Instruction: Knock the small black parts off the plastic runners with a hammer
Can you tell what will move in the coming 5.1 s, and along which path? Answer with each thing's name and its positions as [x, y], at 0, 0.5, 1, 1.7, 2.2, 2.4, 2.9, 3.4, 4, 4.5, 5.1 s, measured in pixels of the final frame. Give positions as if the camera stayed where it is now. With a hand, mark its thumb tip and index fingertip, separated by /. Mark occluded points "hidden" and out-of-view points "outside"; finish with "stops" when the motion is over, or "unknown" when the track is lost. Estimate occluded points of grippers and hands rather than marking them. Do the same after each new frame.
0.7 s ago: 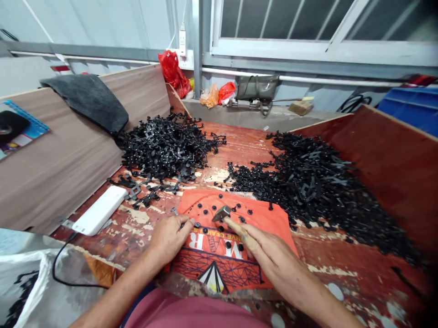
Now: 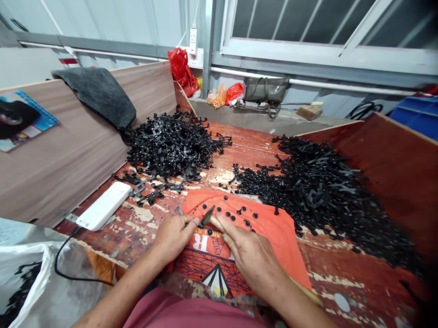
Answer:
green-headed hammer with wooden handle: [218, 224] [229, 219] [214, 227] [239, 240] [236, 238] [235, 234] [227, 235] [245, 232] [240, 237] [242, 235] [237, 230]
black plastic runner: [194, 223] [194, 222] [192, 223] [189, 222] [176, 219] [205, 220] [211, 246] [204, 230] stops
left hand: [198, 219]/[191, 236] [194, 218]/[192, 225] [193, 219]/[195, 224] [192, 224]/[197, 205] [180, 207]/[174, 193] [206, 212]/[197, 204] [218, 252]/[224, 249] [205, 223]/[200, 230] [210, 226]/[202, 232] stops
right hand: [228, 235]/[214, 214] [236, 233]/[225, 208] [226, 240]/[213, 218] [249, 253]/[235, 227] [244, 248]/[231, 231] [225, 246]/[224, 243] [228, 250]/[228, 255] [252, 240]/[238, 225] [249, 245]/[235, 232] [250, 245]/[235, 231] [247, 245]/[236, 220]

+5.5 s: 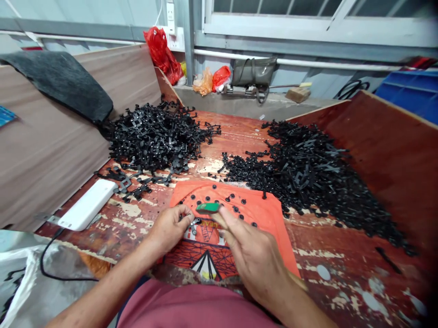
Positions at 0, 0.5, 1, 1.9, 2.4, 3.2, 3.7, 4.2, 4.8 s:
green-headed hammer with wooden handle: [218, 217] [229, 215] [219, 216] [233, 217] [225, 207] [202, 196] [209, 191] [230, 204] [227, 206]
black plastic runner: [194, 222] [194, 223] [194, 222] [184, 190] [185, 191] [182, 193] [181, 191] [191, 199] [189, 202]
left hand: [195, 215]/[191, 224] [195, 216]/[191, 224] [194, 218]/[191, 225] [190, 192]/[185, 190] [192, 194]/[186, 190] [180, 191]/[182, 184] [178, 200]/[188, 192] [200, 193]/[192, 187] [198, 198]/[189, 198]
right hand: [224, 232]/[213, 207] [237, 225]/[225, 202] [226, 229]/[216, 205] [240, 226]/[228, 208] [232, 216]/[220, 196] [210, 204]/[200, 187] [218, 200]/[207, 181] [238, 212]/[226, 194] [234, 214]/[223, 196]

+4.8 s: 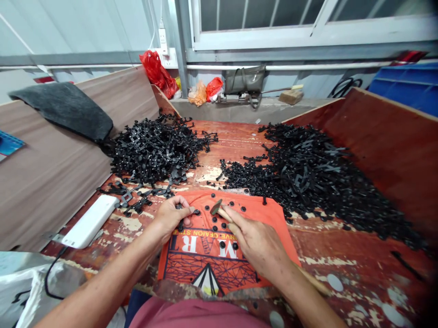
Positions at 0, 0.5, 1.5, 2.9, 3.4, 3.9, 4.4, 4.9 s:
green-headed hammer with wooden handle: [226, 215] [220, 211] [203, 213] [247, 213] [252, 213] stops
black plastic runner: hidden hidden hidden hidden [220, 171] [219, 173] [217, 169] [200, 203]
right hand: [233, 223]/[221, 205] [228, 220]/[216, 200] [215, 220]/[203, 201] [254, 223]/[243, 206] [260, 221]/[248, 207] [258, 221]/[248, 209] [260, 221]/[249, 210] [258, 220]/[246, 206]

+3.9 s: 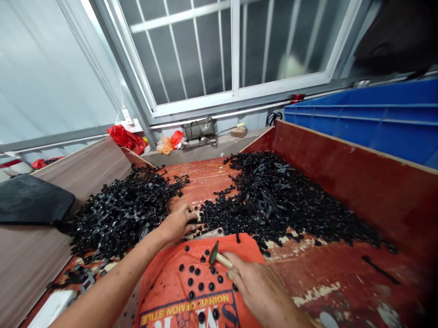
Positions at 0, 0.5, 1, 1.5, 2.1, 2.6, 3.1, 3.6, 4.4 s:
green-headed hammer with wooden handle: [224, 261] [226, 261] [225, 262] [225, 263] [225, 263] [225, 263] [224, 262] [188, 274] [189, 263]
black plastic runner: [193, 220] [181, 222] [165, 270] [160, 284] [145, 287] [169, 282] [172, 286] [170, 288] [170, 289]
left hand: [193, 227]/[198, 221] [187, 217]/[187, 218] [168, 263]/[171, 261] [149, 284]/[162, 282] [146, 279]/[145, 290] [168, 278]/[160, 301] [172, 279]/[158, 299] [172, 279]/[163, 302] [171, 278]/[165, 302]
right hand: [233, 270]/[222, 256] [234, 270]/[222, 258] [231, 268]/[218, 254] [230, 268]/[218, 254] [230, 270]/[218, 255] [231, 271]/[219, 255] [230, 270]/[219, 253] [195, 283]/[181, 264] [199, 276]/[186, 253]

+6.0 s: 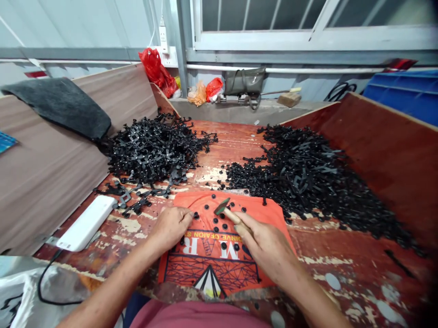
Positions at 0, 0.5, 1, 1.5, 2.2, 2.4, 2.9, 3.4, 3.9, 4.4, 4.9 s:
green-headed hammer with wooden handle: [231, 216] [209, 212] [210, 208] [207, 209] [219, 197] [237, 204] [243, 208] [232, 209] [219, 205] [229, 201] [219, 204]
black plastic runner: [191, 220] [191, 219] [190, 220] [191, 220] [189, 212] [188, 199] [196, 196] stops
left hand: [190, 213]/[184, 227] [191, 215]/[184, 229] [189, 216]/[183, 230] [189, 215]/[184, 229] [191, 212]/[191, 220] [197, 206]/[199, 204] [204, 195]/[192, 200] [204, 197]/[195, 200] [203, 199]/[199, 198] stops
right hand: [239, 224]/[228, 210] [216, 221]/[204, 206] [221, 217]/[208, 199] [216, 221]/[204, 201] [224, 210]/[216, 190] [244, 211]/[233, 193] [251, 217]/[240, 200] [238, 217]/[229, 200] [226, 213]/[217, 197] [235, 208]/[227, 193] [226, 212]/[217, 196]

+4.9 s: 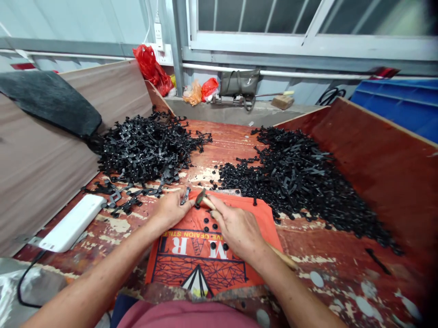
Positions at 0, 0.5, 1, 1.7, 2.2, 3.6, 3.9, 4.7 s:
green-headed hammer with wooden handle: [209, 204] [208, 206] [207, 203] [226, 193] [223, 192] [234, 195] [230, 198] [222, 194]
black plastic runner: [188, 198] [186, 197] [183, 201] [187, 182] [212, 203] [200, 193] stops
left hand: [195, 201]/[190, 201] [192, 201]/[188, 202] [178, 197]/[183, 190] [194, 186]/[185, 179] [220, 195]/[215, 184] [206, 192]/[200, 188] stops
right hand: [216, 212]/[208, 196] [216, 213]/[209, 195] [213, 212]/[208, 194] [231, 199]/[224, 184] [222, 204]/[222, 203] [240, 203]/[231, 195] [237, 204]/[226, 196] [229, 199]/[218, 187]

